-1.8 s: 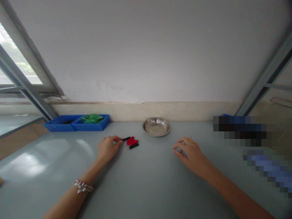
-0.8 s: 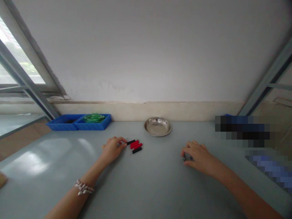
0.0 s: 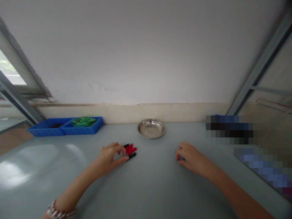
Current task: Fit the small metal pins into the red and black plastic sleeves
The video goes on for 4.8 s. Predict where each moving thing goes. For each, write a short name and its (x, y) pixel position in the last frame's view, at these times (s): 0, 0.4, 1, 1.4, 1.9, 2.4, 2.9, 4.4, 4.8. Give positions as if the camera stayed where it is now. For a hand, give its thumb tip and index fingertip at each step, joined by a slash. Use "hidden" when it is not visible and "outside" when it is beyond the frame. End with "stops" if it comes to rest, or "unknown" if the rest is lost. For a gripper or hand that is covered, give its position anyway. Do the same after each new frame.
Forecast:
black plastic sleeve: (132, 155) (132, 155) (131, 155) (131, 156) (149, 167) (151, 169) (150, 168) (152, 168) (153, 170)
small metal pin: hidden hidden hidden hidden (160, 159) (159, 163) (158, 163) (161, 165) (160, 166)
left hand: (127, 156)/(125, 155) (127, 167)/(125, 167) (123, 162)/(121, 163) (127, 162)/(126, 162) (144, 173)/(140, 179) (146, 174)/(141, 181) (145, 174)/(141, 179) (145, 173)/(143, 177) (146, 175)/(144, 178)
right hand: (179, 163)/(178, 162) (175, 158)/(174, 159) (172, 157)/(171, 158) (168, 158)/(168, 159) (160, 161)/(161, 160) (157, 166)/(158, 163) (157, 165)/(157, 164) (159, 170)/(161, 167) (159, 168)/(161, 173)

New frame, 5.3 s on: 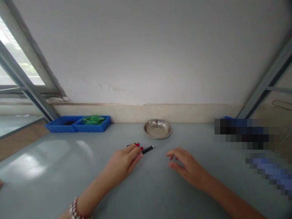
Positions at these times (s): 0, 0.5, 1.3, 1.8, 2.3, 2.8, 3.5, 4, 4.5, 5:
black plastic sleeve: (147, 150) (128, 143) (131, 142) stops
red plastic sleeve: (141, 148) (141, 148) (141, 148) (141, 150) (159, 162) (160, 161) (161, 161) stops
small metal pin: (154, 147) (134, 142) (137, 140) stops
small metal pin: hidden hidden hidden (184, 153) (168, 159) (167, 159) (168, 159) (168, 161) stops
left hand: (141, 156)/(141, 156) (123, 144)/(122, 144) (133, 154)/(133, 152) (134, 155)/(133, 154) (149, 166)/(149, 169) (150, 167)/(151, 171) stops
right hand: (168, 162)/(167, 159) (179, 149)/(178, 151) (184, 159)/(185, 158) (182, 156)/(182, 155) (167, 162)/(166, 161) (166, 162)/(166, 160) (167, 162)/(166, 160) (167, 161)/(168, 166) (167, 166)/(165, 163) (168, 164)/(167, 164)

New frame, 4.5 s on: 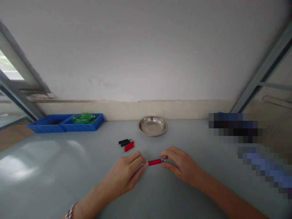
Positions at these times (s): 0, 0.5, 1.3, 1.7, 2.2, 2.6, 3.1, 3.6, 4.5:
red plastic sleeve: (155, 162) (155, 162) (155, 164) (155, 165) (155, 164) (154, 164) (153, 162) (154, 164) (122, 141)
small metal pin: (163, 160) (164, 160) (163, 162) (163, 164) (163, 163) (163, 163) (161, 162) (162, 163) (129, 139)
left hand: (145, 167)/(147, 168) (145, 168)/(146, 168) (148, 166)/(147, 173) (146, 170)/(148, 170) (148, 168)/(149, 165) (147, 168)/(148, 165) (145, 165)/(148, 163) (147, 167)/(148, 166) (115, 142)/(118, 141)
right hand: (161, 164)/(160, 161) (162, 163)/(161, 162) (162, 163)/(163, 164) (162, 165)/(166, 171) (163, 164)/(166, 169) (162, 165)/(166, 170) (160, 164)/(161, 165) (160, 165)/(161, 168) (168, 156)/(165, 151)

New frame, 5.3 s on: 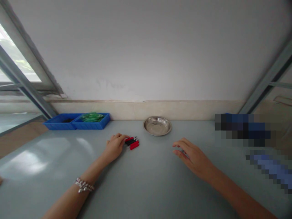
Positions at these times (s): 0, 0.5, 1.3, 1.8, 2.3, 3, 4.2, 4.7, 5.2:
black plastic sleeve: (130, 141) (131, 143) (132, 145) (135, 146) stops
red plastic sleeve: (135, 146) (136, 149) (137, 151) (138, 151) (137, 152) (155, 160) (159, 161) stops
small metal pin: hidden hidden hidden (192, 156) (189, 154) (166, 158) (166, 159) stops
left hand: (124, 139)/(129, 138) (128, 141)/(131, 141) (129, 142)/(132, 143) (136, 152)/(133, 151) (134, 156)/(133, 156) (151, 165)/(152, 162) (153, 165)/(155, 164) stops
right hand: (175, 150)/(172, 148) (176, 149)/(173, 148) (188, 153)/(189, 151) (193, 158)/(192, 157) (189, 154)/(189, 156) (165, 160)/(165, 159) (165, 160)/(166, 162) (164, 164)/(165, 161) (165, 162)/(166, 165)

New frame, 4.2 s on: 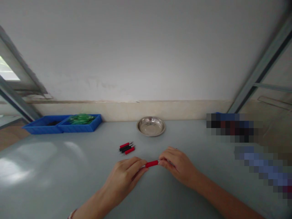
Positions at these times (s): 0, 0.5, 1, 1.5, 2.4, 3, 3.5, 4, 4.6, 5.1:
red plastic sleeve: (152, 164) (152, 163) (151, 164) (123, 137) (120, 143) stops
red plastic sleeve: (130, 151) (130, 151) (130, 151) (130, 151) (130, 151) (130, 151) (132, 154) (143, 157) (148, 163) (150, 164)
small metal pin: (160, 161) (161, 161) (160, 163) (129, 133) (128, 137) (127, 140) stops
small metal pin: hidden hidden hidden hidden hidden (176, 150) (176, 148) (166, 152) (157, 161) (158, 162)
left hand: (146, 168)/(148, 166) (146, 169)/(147, 166) (146, 168)/(147, 167) (121, 141)/(119, 140) (121, 145)/(121, 145) (127, 155)/(128, 153) (129, 155)/(130, 154) (139, 159)/(141, 157) (144, 167)/(147, 166) (144, 167)/(148, 166)
right hand: (158, 163)/(160, 164) (158, 166)/(159, 163) (158, 164)/(160, 167) (171, 148)/(169, 142) (174, 151)/(174, 149) (176, 153)/(174, 153) (176, 151)/(174, 149) (166, 153)/(165, 153) (157, 163)/(157, 162) (157, 165)/(155, 163)

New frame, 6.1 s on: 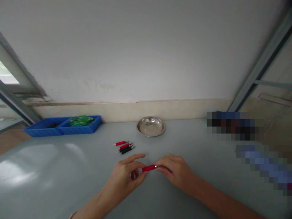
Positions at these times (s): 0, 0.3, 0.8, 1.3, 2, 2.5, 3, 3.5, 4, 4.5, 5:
red plastic sleeve: (149, 168) (148, 167) (148, 167) (148, 167) (148, 168) (148, 168) (148, 167) (150, 170) (121, 134) (120, 141) (123, 141)
small metal pin: (156, 166) (157, 165) (157, 165) (156, 166) (157, 166) (157, 166) (157, 165) (157, 168) (127, 132) (126, 139) (127, 139)
left hand: (143, 171)/(148, 171) (143, 171)/(147, 171) (142, 170)/(146, 170) (142, 170)/(147, 171) (143, 171)/(146, 171) (142, 171)/(146, 171) (143, 171)/(147, 172) (146, 173)/(146, 177) (119, 136)/(120, 136) (117, 139)/(120, 139) (122, 142)/(122, 143)
right hand: (157, 168)/(154, 170) (156, 168)/(153, 168) (153, 169)/(157, 171) (155, 168)/(158, 170) (155, 169)/(156, 168) (156, 170)/(155, 169) (155, 169)/(155, 168) (157, 169)/(158, 173) (161, 159)/(160, 150) (162, 159)/(159, 152) (163, 157)/(160, 149)

